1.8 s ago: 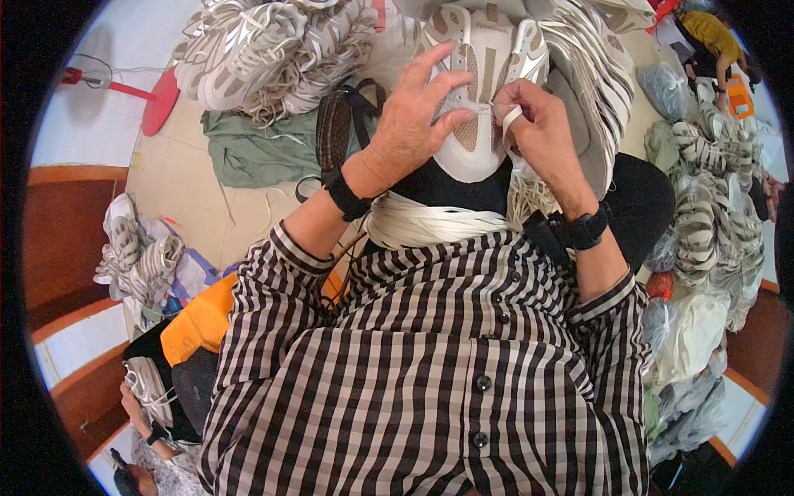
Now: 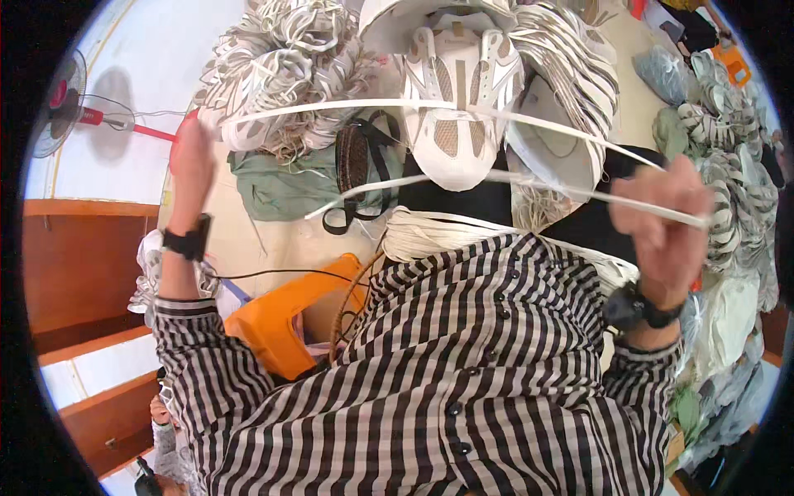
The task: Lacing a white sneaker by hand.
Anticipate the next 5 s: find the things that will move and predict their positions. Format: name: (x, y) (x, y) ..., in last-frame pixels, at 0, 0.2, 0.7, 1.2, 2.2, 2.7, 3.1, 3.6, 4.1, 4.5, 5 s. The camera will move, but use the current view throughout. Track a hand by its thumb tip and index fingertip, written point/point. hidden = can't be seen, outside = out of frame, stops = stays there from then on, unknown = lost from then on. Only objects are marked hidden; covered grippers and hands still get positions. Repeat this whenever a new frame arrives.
flat white shoelace: (462, 108) (464, 110) (478, 115) (478, 118) (500, 115) (477, 113) (471, 108) (479, 111) (480, 113) (475, 104) (475, 116)
left hand: (205, 138)/(201, 135) (127, 203)/(125, 206) (268, 147)/(269, 138) (419, 137)/(421, 124) (424, 136)/(421, 130) (217, 165)/(229, 146) (161, 181)/(161, 180) (137, 231)/(139, 235) (120, 285)/(118, 291) (111, 283)/(112, 283) (224, 151)/(226, 139)

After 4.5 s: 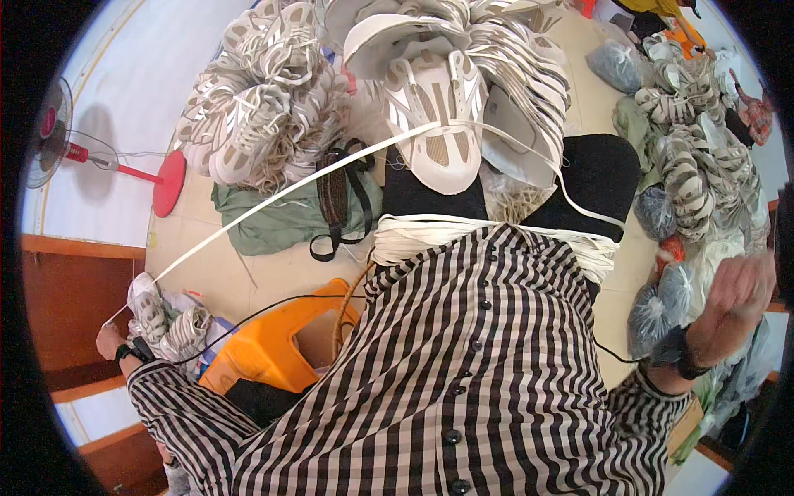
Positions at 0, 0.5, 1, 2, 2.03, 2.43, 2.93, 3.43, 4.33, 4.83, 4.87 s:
flat white shoelace: (442, 124) (442, 130) (443, 132) (444, 145) (445, 145) (445, 146) (443, 147) (444, 147) (435, 145) (444, 139) (444, 139)
left hand: (106, 320)/(107, 320) (223, 172)/(224, 162) (431, 177)/(426, 168) (416, 139)/(411, 137) (415, 140)/(411, 138) (410, 140)/(409, 138) (410, 142)/(408, 139) (413, 139)/(410, 145) (418, 135)/(414, 128) (430, 125)/(428, 110) (427, 127)/(426, 112)
right hand: (728, 253)/(734, 244) (489, 124)/(488, 121) (457, 200)/(456, 202) (478, 135)/(481, 134) (479, 135)/(482, 133) (475, 131)/(479, 128) (469, 126)/(466, 121) (471, 129)/(469, 127) (465, 129)/(465, 123) (467, 108)/(455, 99) (465, 108)/(453, 99)

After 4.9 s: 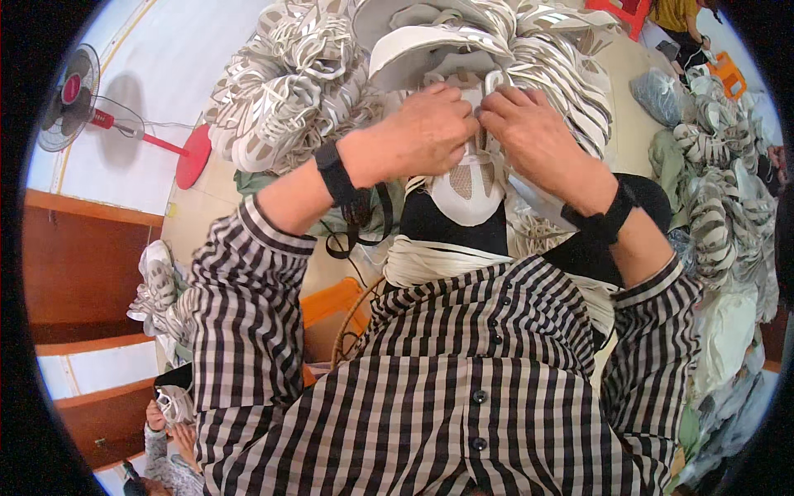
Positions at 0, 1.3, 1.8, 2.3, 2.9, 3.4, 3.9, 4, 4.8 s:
white and beige sneaker upper: (470, 146) (465, 153) (470, 152) (461, 151) (444, 141) (449, 143) (450, 149) stops
flat white shoelace: (475, 156) (466, 159) (475, 157) (463, 151) (437, 141) (443, 140) (450, 149) (455, 150) (465, 147)
left hand: (458, 149)/(459, 132) (442, 157)/(443, 143) (454, 154)/(455, 148) (430, 150)/(426, 148) (430, 132)/(418, 129) (432, 132)/(418, 133) (439, 98)/(445, 105) (450, 106)/(454, 105) (460, 116)/(463, 111)
right hand: (501, 135)/(490, 123) (497, 148)/(500, 141) (477, 145)/(490, 137) (469, 112)/(477, 111) (432, 109)/(435, 109) (439, 111)/(441, 113) (456, 106)/(458, 112) (461, 107)/(464, 108) (465, 107)/(462, 109)

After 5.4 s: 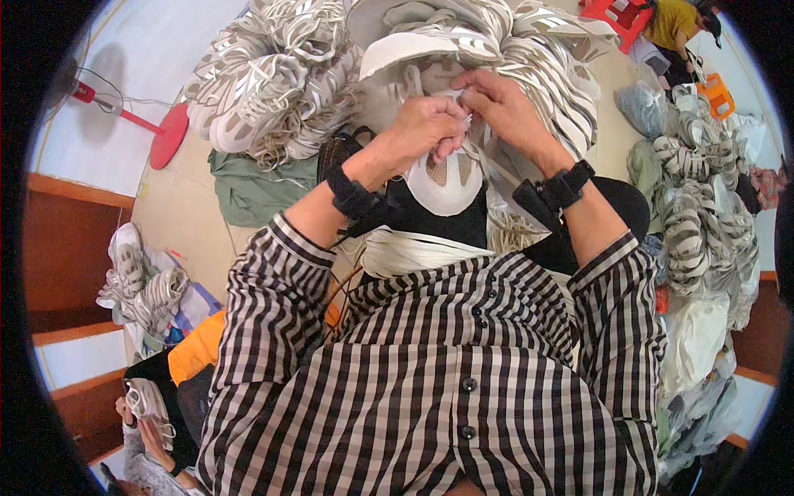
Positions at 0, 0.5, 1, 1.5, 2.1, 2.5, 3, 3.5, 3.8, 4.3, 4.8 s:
white and beige sneaker upper: (444, 143) (445, 139) (451, 137) (455, 151) (449, 144) (450, 138) (454, 130) (454, 138) stops
flat white shoelace: (462, 134) (468, 167) (458, 95) (479, 85) (481, 85) (522, 120) (480, 96) (483, 114) stops
right hand: (468, 94)/(457, 85) (465, 96)/(451, 85) (480, 128)/(471, 119) (448, 120)/(466, 148) (457, 105)/(492, 161) outside/(572, 52) outside/(582, 89) outside/(585, 103) outside/(617, 124) (614, 1)/(588, 113) outside/(600, 115)

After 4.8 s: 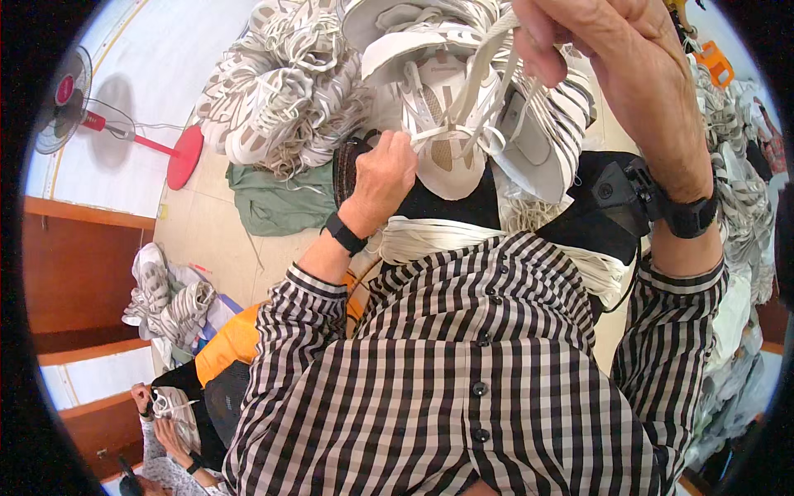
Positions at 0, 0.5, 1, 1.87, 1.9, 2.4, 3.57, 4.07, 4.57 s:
flat white shoelace: (470, 99) (472, 102) (472, 94) (469, 94) (467, 93) (471, 91) (490, 63) (437, 92) (456, 118)
left hand: (406, 148)/(405, 141) (408, 153)/(404, 139) (452, 167)/(466, 153) (475, 150)/(479, 144) (476, 155)/(480, 148) (456, 185)/(473, 165) (440, 114)/(436, 102) outside (136, 130)/(143, 122)
right hand: outside/(553, 65) outside/(547, 65) outside/(548, 43) outside/(529, 71) outside/(521, 69) outside (627, 50)/(606, 86) (752, 137)/(737, 143) unknown

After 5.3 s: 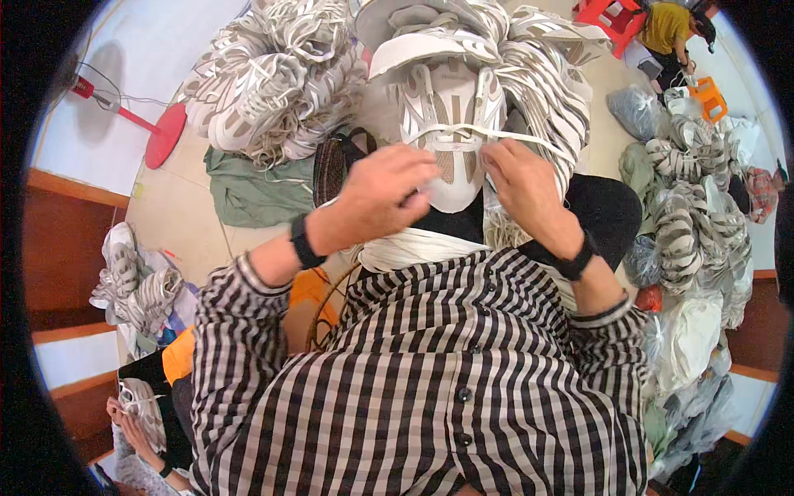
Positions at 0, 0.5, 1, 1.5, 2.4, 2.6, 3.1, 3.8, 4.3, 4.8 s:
left hand: (419, 188)/(429, 172) (446, 195)/(460, 182) (448, 197)/(461, 183) (448, 196)/(461, 183) (449, 196)/(461, 182) (448, 195)/(461, 182) (424, 150)/(430, 129) (436, 147)/(434, 134) (429, 134)/(432, 130) (435, 129)/(425, 134)
right hand: (491, 167)/(487, 156) (479, 158)/(474, 144) (466, 158)/(473, 149) (487, 156)/(478, 145) (481, 151)/(484, 146) (483, 151)/(485, 147) (471, 154)/(479, 159) (469, 154)/(473, 156) (465, 155)/(470, 153) (464, 157)/(467, 151)

